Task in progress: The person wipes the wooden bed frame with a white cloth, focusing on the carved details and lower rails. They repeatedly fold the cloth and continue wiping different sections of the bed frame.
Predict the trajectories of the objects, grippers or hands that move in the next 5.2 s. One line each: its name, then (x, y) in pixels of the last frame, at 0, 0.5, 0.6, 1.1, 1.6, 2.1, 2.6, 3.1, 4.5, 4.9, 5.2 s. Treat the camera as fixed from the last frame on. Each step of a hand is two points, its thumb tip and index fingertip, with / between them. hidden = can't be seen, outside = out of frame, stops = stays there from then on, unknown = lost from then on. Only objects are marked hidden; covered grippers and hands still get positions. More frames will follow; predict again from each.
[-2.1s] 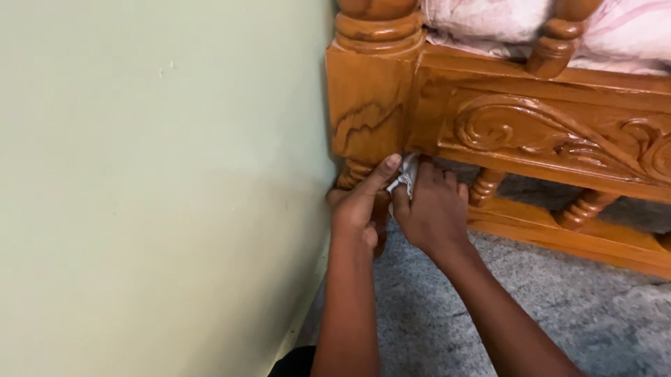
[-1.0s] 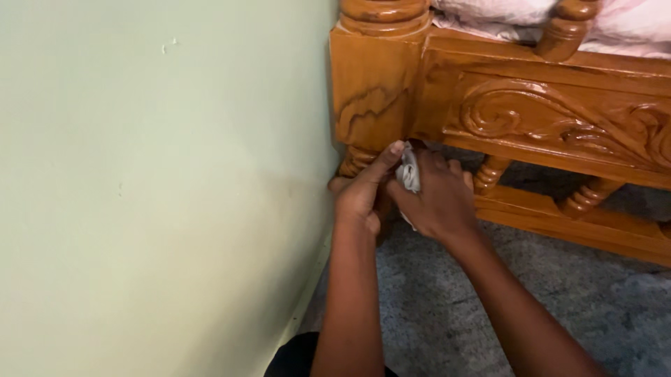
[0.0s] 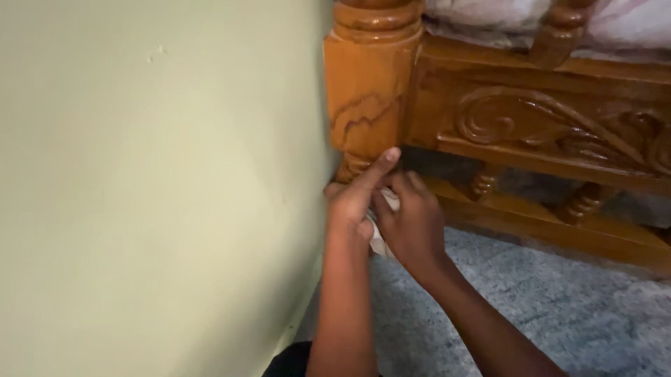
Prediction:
white cloth: (383, 223) (395, 242) (394, 238) (394, 244) (402, 210) (390, 209) (388, 203) (395, 194) (405, 188) (400, 192) (394, 189)
left hand: (391, 156)/(369, 158) (387, 152)/(374, 158) (390, 150)/(376, 157) (390, 154)/(372, 158) (388, 157)/(369, 167) (387, 158)/(368, 161) (386, 156)/(369, 159) (386, 152)/(359, 169) (390, 148)/(349, 176) (393, 153)/(363, 171) (389, 150)/(352, 176)
right hand: (374, 192)/(382, 185) (372, 190)/(381, 182) (373, 186)/(379, 179) (373, 187)/(379, 181) (402, 164)/(410, 168) (400, 163)/(408, 162) (395, 151)/(410, 143) (405, 150)/(417, 136) (398, 164)/(403, 160) (401, 159)/(410, 176) (401, 161)/(412, 178)

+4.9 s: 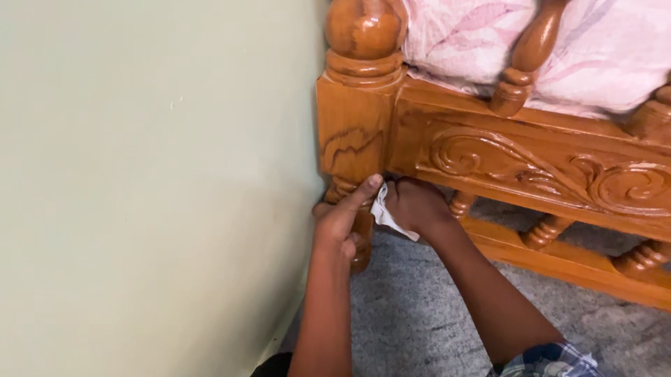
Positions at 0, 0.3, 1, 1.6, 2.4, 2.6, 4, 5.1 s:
white cloth: (387, 214) (381, 211) (387, 201) (383, 205) (382, 204) (383, 206) (534, 284) (581, 282)
left hand: (378, 180)/(353, 194) (376, 178)/(344, 199) (376, 177)/(354, 197) (376, 179)/(343, 196) (374, 178)/(338, 199) (375, 179)/(347, 197) (490, 240)/(427, 203) (511, 277)/(517, 229)
right hand: (387, 184)/(396, 199) (387, 186)/(397, 202) (384, 216)/(401, 197) (390, 228)/(399, 205) (389, 226)/(399, 197) (389, 225)/(401, 195) (540, 317)/(549, 278) (597, 321)/(587, 252)

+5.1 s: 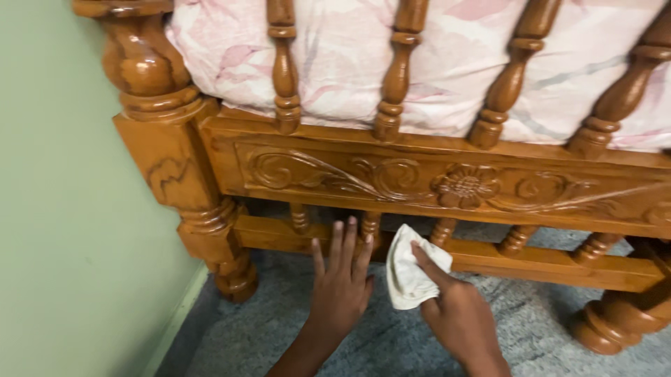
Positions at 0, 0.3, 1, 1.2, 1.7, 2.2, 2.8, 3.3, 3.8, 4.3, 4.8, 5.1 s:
white cloth: (414, 268) (511, 262) (474, 258) (475, 261) (474, 264) (473, 266) (469, 262) (429, 266) (553, 267) (486, 275) (587, 260) (545, 262)
left hand: (371, 273)/(358, 230) (361, 266)/(361, 230) (376, 266)/(367, 232) (377, 265)/(370, 232) (378, 263)/(370, 232) (377, 262)/(370, 229) (378, 264)/(367, 240) (368, 263)/(387, 232) (386, 268)/(392, 234) (393, 268)/(399, 234) (451, 280)/(443, 242) (463, 246)/(426, 238)
right hand: (428, 299)/(416, 242) (518, 290)/(519, 251) (453, 272)/(470, 245) (457, 273)/(469, 244) (455, 275)/(469, 249) (455, 273)/(467, 253) (448, 271)/(468, 252) (424, 289)/(427, 253) (541, 275)/(546, 259) (485, 288)/(498, 261) (570, 269)/(597, 249) (529, 280)/(563, 257)

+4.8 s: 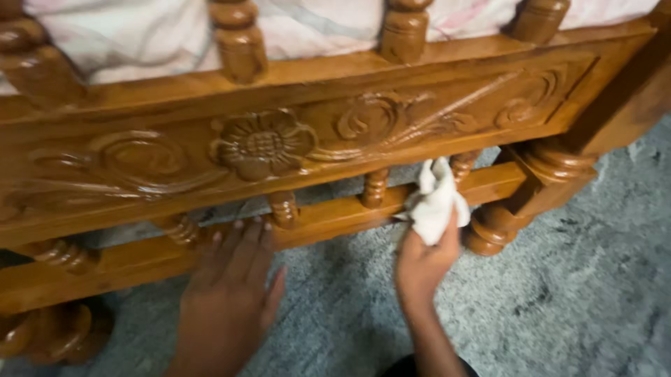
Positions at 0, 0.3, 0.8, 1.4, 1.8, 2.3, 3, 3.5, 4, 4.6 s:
white cloth: (436, 202) (397, 215) (459, 212) (464, 213) (438, 214) (503, 193) (495, 203) (463, 226) (357, 257) (390, 249)
left hand: (286, 272)/(266, 227) (304, 220)/(261, 220) (317, 203)/(293, 179) (316, 204)/(286, 186) (308, 197)/(277, 196) (312, 194)/(278, 195) (306, 196)/(276, 196) (303, 193)/(273, 193) (302, 195)/(278, 206) (301, 195)/(275, 213)
right hand: (422, 215)/(443, 187) (385, 240)/(413, 205) (430, 224)/(458, 200) (435, 214)/(437, 209) (402, 217)/(413, 211) (486, 188)/(467, 199) (482, 202)/(473, 207) (445, 208)/(435, 217) (343, 252)/(342, 260) (382, 239)/(381, 244)

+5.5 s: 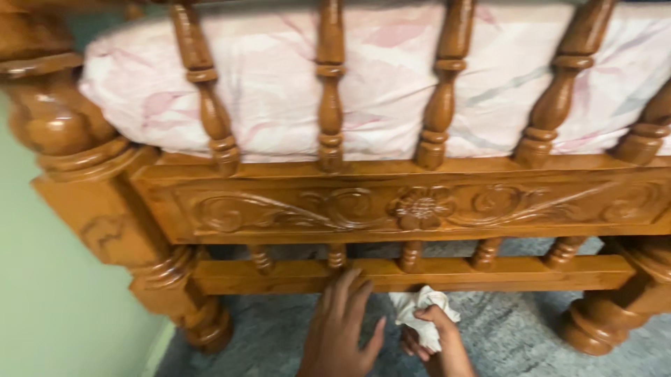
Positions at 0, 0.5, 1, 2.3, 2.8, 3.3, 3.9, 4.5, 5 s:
white cloth: (425, 313) (366, 313) (350, 309) (377, 317) (374, 315) (371, 333) (367, 319) (381, 324) (389, 325)
left hand: (379, 323)/(365, 286) (333, 306)/(334, 314) (324, 290)/(312, 302) (356, 319)/(365, 303) (359, 321)/(358, 304) (356, 307)/(362, 312) (352, 318)/(368, 299) (344, 321)/(359, 310) (366, 318)/(355, 311)
right hand: (420, 308)/(415, 325) (380, 304)/(357, 310) (374, 311)/(373, 295) (407, 293)/(408, 286) (400, 297)/(396, 286) (389, 308)/(386, 292) (378, 315)/(376, 300) (399, 302)/(399, 295) (417, 291)/(423, 268)

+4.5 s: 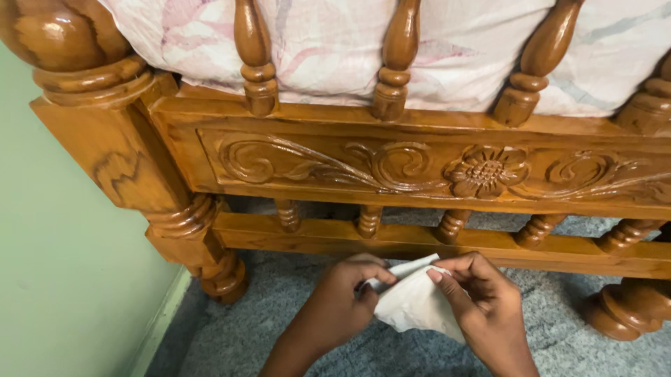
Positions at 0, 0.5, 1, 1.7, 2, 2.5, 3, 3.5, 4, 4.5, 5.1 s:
white cloth: (416, 299) (426, 302) (397, 287) (414, 299) (397, 292) (366, 333) (377, 333) (379, 333) (398, 321) (409, 237) (389, 252)
left hand: (377, 293)/(395, 282) (405, 292)/(391, 284) (375, 265)/(375, 254) (378, 254)/(384, 261) (378, 266)/(377, 260) (330, 320)/(332, 311) (326, 324)/(334, 312) (323, 300)/(330, 317) (376, 336)/(369, 323) (344, 282)/(344, 250) (338, 286)/(335, 241)
right hand: (437, 279)/(437, 271) (459, 269)/(468, 245) (431, 276)/(455, 254) (446, 294)/(453, 266) (447, 286)/(448, 259) (411, 316)/(396, 319) (414, 320)/(406, 299) (409, 342)/(418, 337) (432, 322)/(424, 300) (415, 274)/(429, 241) (378, 284)/(386, 248)

